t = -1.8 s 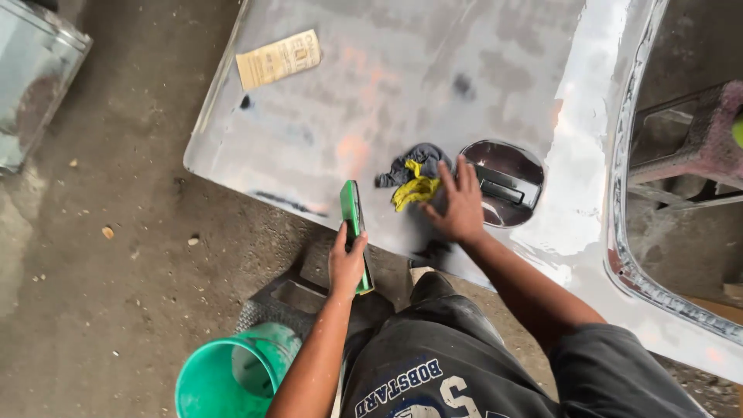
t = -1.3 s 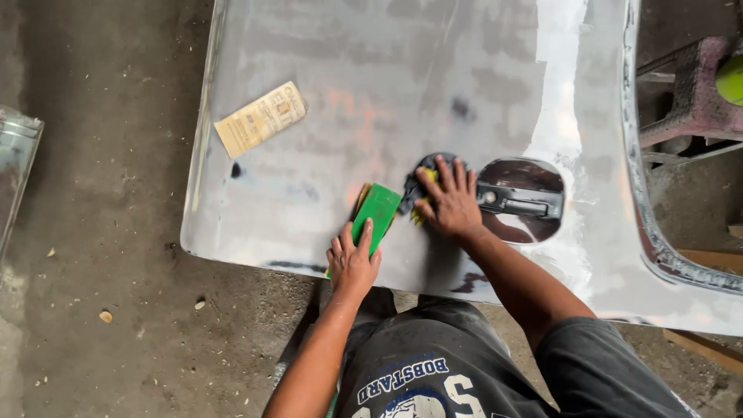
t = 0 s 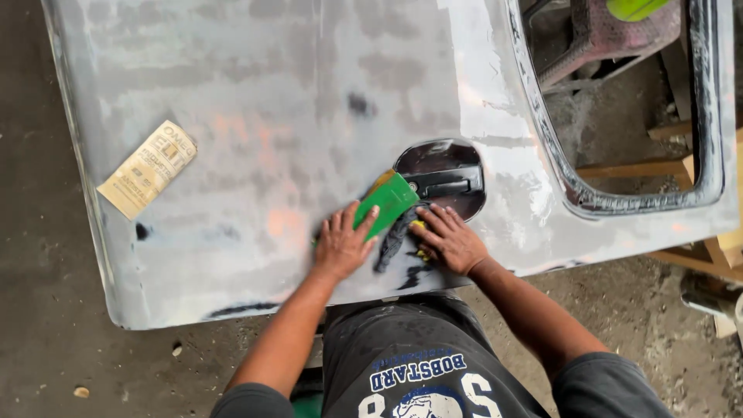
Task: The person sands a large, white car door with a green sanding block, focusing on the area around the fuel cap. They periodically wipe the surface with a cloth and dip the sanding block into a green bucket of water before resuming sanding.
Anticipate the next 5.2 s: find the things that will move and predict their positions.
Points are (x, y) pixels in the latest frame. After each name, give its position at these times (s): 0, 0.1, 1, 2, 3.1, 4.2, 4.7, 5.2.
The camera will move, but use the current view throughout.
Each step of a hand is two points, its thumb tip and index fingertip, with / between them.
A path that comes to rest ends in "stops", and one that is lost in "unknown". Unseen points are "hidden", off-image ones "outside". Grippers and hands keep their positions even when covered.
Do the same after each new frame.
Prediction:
green sanding block: (374, 215) (342, 188) (398, 152) (435, 133) (363, 154) (440, 97) (444, 97) (502, 166)
gray and yellow cloth: (410, 232) (434, 218) (487, 138) (501, 160) (503, 173) (514, 179) (520, 180) (535, 200)
left hand: (372, 237)/(371, 203) (353, 211)/(340, 176) (407, 178)/(399, 145) (440, 157)/(441, 120) (377, 177)/(365, 142) (452, 122)/(441, 87) (452, 123)/(447, 87) (515, 194)/(522, 158)
right hand: (425, 247)/(412, 221) (448, 231)/(440, 203) (477, 166)/(486, 136) (497, 194)/(503, 163) (492, 207)/(507, 180) (535, 216)/(528, 192) (538, 216)/(532, 191) (552, 228)/(548, 202)

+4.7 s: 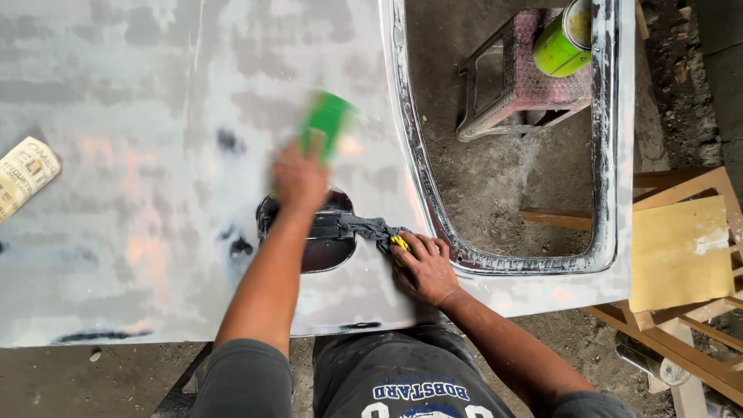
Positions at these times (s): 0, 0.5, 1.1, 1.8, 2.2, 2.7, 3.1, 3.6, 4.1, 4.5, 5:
green sanding block: (315, 142) (364, 221) (228, 300) (225, 299) (352, 316) (386, 316) (405, 316) (400, 315) (375, 320) (200, 311) (141, 280)
gray and yellow cloth: (382, 235) (408, 253) (401, 273) (431, 275) (435, 279) (451, 288) (456, 291) (455, 293) (480, 282) (436, 279) (314, 293)
left hand: (326, 167)/(316, 132) (379, 248)/(385, 213) (253, 310)/(235, 281) (257, 301)/(225, 280) (357, 329)/(357, 296) (388, 329)/(386, 296) (398, 324)/(388, 289) (409, 326)/(400, 294) (385, 332)/(373, 300) (248, 304)/(213, 286) (193, 282)/(161, 257)
right hand: (398, 273)/(393, 246) (423, 283)/(421, 257) (396, 291)/(409, 273) (440, 299)/(451, 278) (445, 311)/(451, 286) (457, 315)/(459, 287) (459, 317)/(461, 289) (461, 317)/(461, 289) (479, 298)/(492, 280) (413, 297)/(439, 275) (330, 324)/(322, 293)

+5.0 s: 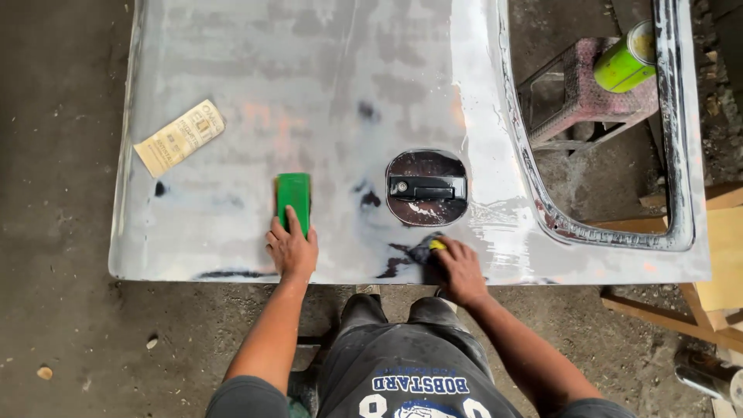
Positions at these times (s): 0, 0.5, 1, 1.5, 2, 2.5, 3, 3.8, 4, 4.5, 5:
green sanding block: (294, 216) (332, 207) (376, 226) (375, 217) (468, 239) (489, 198) (428, 104) (487, 88) (458, 70) (477, 18) (469, 11)
gray and yellow cloth: (427, 250) (482, 235) (365, 215) (320, 218) (329, 217) (371, 162) (370, 120) stops
left hand: (322, 232)/(301, 205) (344, 226)/(328, 197) (350, 217)/(346, 202) (338, 246)/(323, 209) (343, 237)/(333, 209) (379, 179)/(375, 154) (380, 132)/(369, 107) stops
right hand: (441, 278)/(436, 248) (478, 248)/(490, 239) (367, 230)/(372, 208) (362, 246)/(373, 203) (461, 267)/(465, 234) (474, 216)/(486, 188) (422, 126)/(422, 96) (477, 111)/(478, 84) (447, 93)/(455, 61) (463, 45)/(476, 12) (453, 20)/outside

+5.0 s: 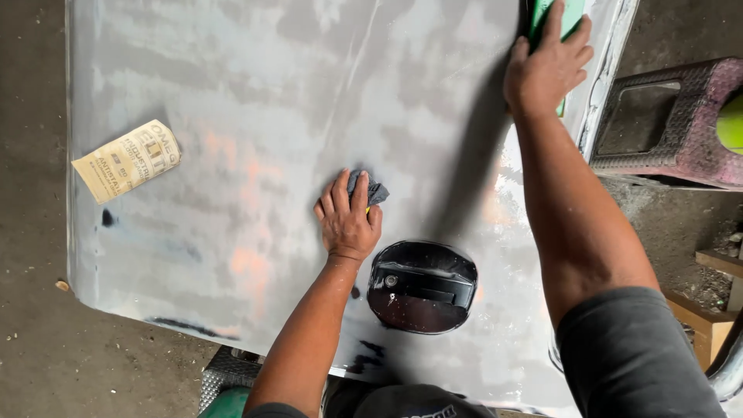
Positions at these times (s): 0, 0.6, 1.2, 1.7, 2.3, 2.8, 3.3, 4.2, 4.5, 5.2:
green sanding block: (553, 41) (563, 92) (558, 130) (546, 142) (530, 123) (467, 170) (438, 200) (528, 305) (500, 304) (556, 389)
gray and yellow cloth: (367, 190) (366, 191) (367, 191) (365, 190) (366, 191) (368, 194) (367, 194) (369, 217) (348, 202) (474, 368)
left hand: (372, 204)/(363, 174) (371, 203)/(363, 174) (372, 203)/(363, 173) (371, 203)/(362, 173) (371, 203)/(362, 173) (371, 205)/(365, 177) (370, 205)/(366, 178) (377, 233)/(371, 206) (352, 216)/(346, 191) (445, 370)/(489, 370)
right hand: (523, 45)/outside (532, 127)/(557, 82) (534, 161)/(557, 116) (520, 171)/(543, 131) (510, 159)/(523, 116) (472, 202)/(464, 167) (434, 232)/(428, 194) (499, 311)/(535, 295) (471, 314)/(503, 296) (527, 387)/(568, 381)

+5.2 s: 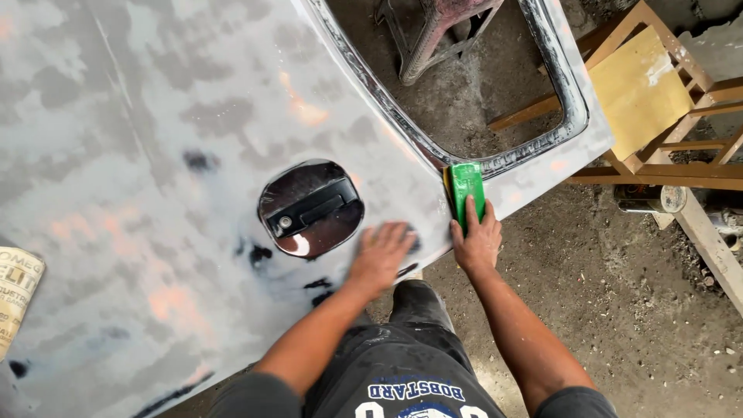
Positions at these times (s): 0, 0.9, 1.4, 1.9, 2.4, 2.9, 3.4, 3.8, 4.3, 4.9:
green sanding block: (469, 207) (557, 164) (432, 227) (391, 238) (418, 229) (321, 304) (326, 312) (417, 225) (294, 293) (174, 292)
gray and yellow cloth: (402, 239) (456, 224) (364, 277) (235, 339) (228, 347) (229, 344) (228, 345) (225, 352) (219, 360) (100, 373)
left hand: (384, 258)/(412, 232) (435, 242)/(436, 216) (364, 282)/(349, 265) (257, 332)/(234, 319) (258, 336)/(237, 320) (256, 335)/(237, 316) (256, 338)/(235, 318) (257, 342)/(235, 323) (254, 345)/(215, 340) (151, 352)/(117, 342)
right hand: (452, 223)/(471, 195) (542, 181)/(556, 155) (440, 253)/(425, 227) (390, 263)/(385, 229) (410, 248)/(410, 221) (340, 314)/(308, 305) (350, 317)/(320, 307) (410, 248)/(413, 219) (316, 303)/(280, 300) (191, 316)/(156, 294)

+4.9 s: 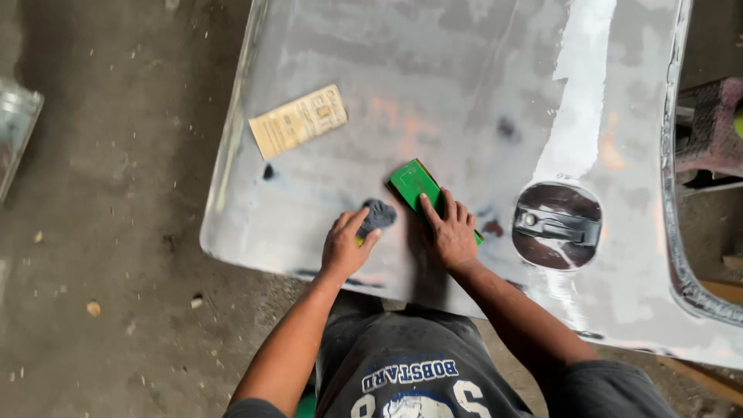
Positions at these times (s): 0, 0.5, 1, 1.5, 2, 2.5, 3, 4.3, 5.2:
green sanding block: (431, 203) (408, 200) (407, 200) (408, 200) (406, 198) (426, 168) (315, 179) (231, 193) (258, 140)
gray and yellow cloth: (375, 218) (363, 208) (363, 208) (363, 208) (363, 208) (316, 171) (255, 181) (200, 204) (221, 137)
tan printed sandpaper sheet: (298, 121) (298, 121) (304, 115) (364, 153) (503, 184) stops
left hand: (371, 230)/(360, 204) (373, 165)/(355, 136) (324, 144)/(315, 123) (372, 164)/(373, 161) (430, 206)/(436, 175) (308, 199)/(316, 170) (254, 208)/(256, 182) (214, 217)/(213, 196) (231, 156)/(228, 134)
right hand: (421, 228)/(421, 194) (390, 231)/(402, 191) (392, 233)/(404, 191) (390, 236)/(403, 192) (401, 229)/(408, 202) (423, 196)/(421, 159) (317, 204)/(305, 168) (223, 217)/(222, 182) (256, 166)/(242, 127)

